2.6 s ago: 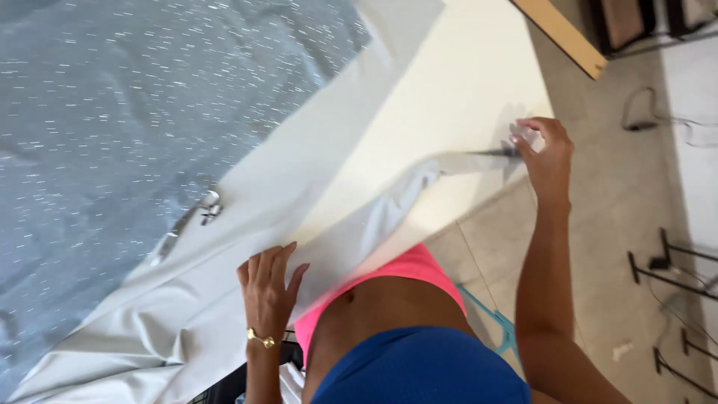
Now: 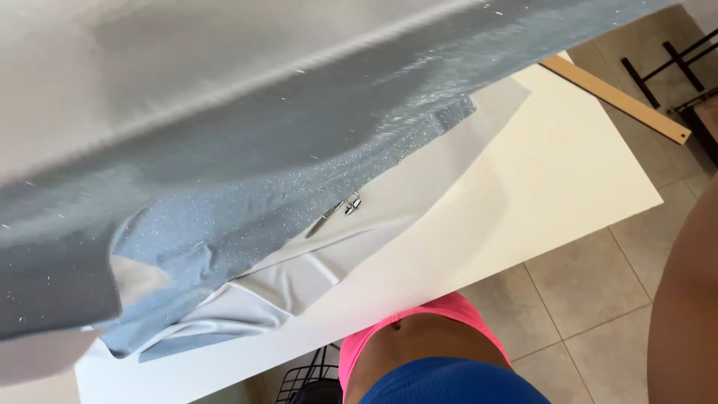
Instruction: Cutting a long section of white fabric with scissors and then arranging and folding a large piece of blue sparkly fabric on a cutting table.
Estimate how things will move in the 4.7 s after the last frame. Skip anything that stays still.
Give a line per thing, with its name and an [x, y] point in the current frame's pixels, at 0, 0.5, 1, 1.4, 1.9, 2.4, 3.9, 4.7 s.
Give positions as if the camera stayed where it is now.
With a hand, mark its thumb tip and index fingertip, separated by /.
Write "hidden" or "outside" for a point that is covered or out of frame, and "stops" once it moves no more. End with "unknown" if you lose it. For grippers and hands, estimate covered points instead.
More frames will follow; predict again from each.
long cut piece of blue sparkly fabric: hidden hidden [333, 250] [352, 241] [352, 240] [430, 166] [437, 313] outside

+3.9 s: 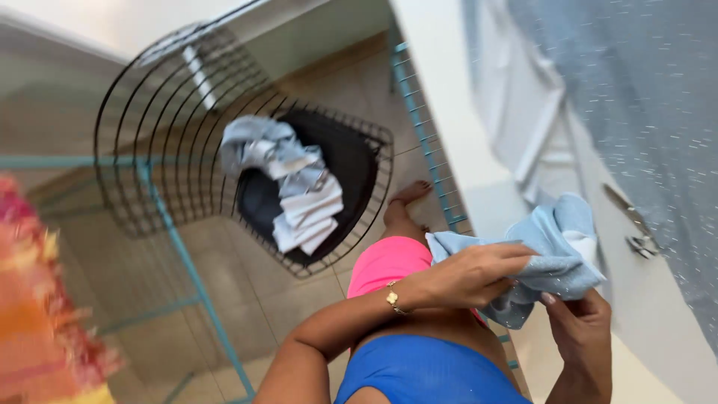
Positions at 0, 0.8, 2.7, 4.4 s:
long cut piece of blue sparkly fabric: [538, 260] [369, 255] hidden hidden
fabric panel with white backing: [583, 185] [583, 185] [583, 185] [499, 157]
bunch of blue and white fabric scraps: [286, 180] [284, 164] hidden [420, 185]
left hand: [513, 278]/[551, 260] [307, 215]/[308, 197] [565, 227]/[588, 208] [440, 133]/[427, 138]
right hand: [546, 295]/[552, 271] [386, 280]/[383, 255] unknown

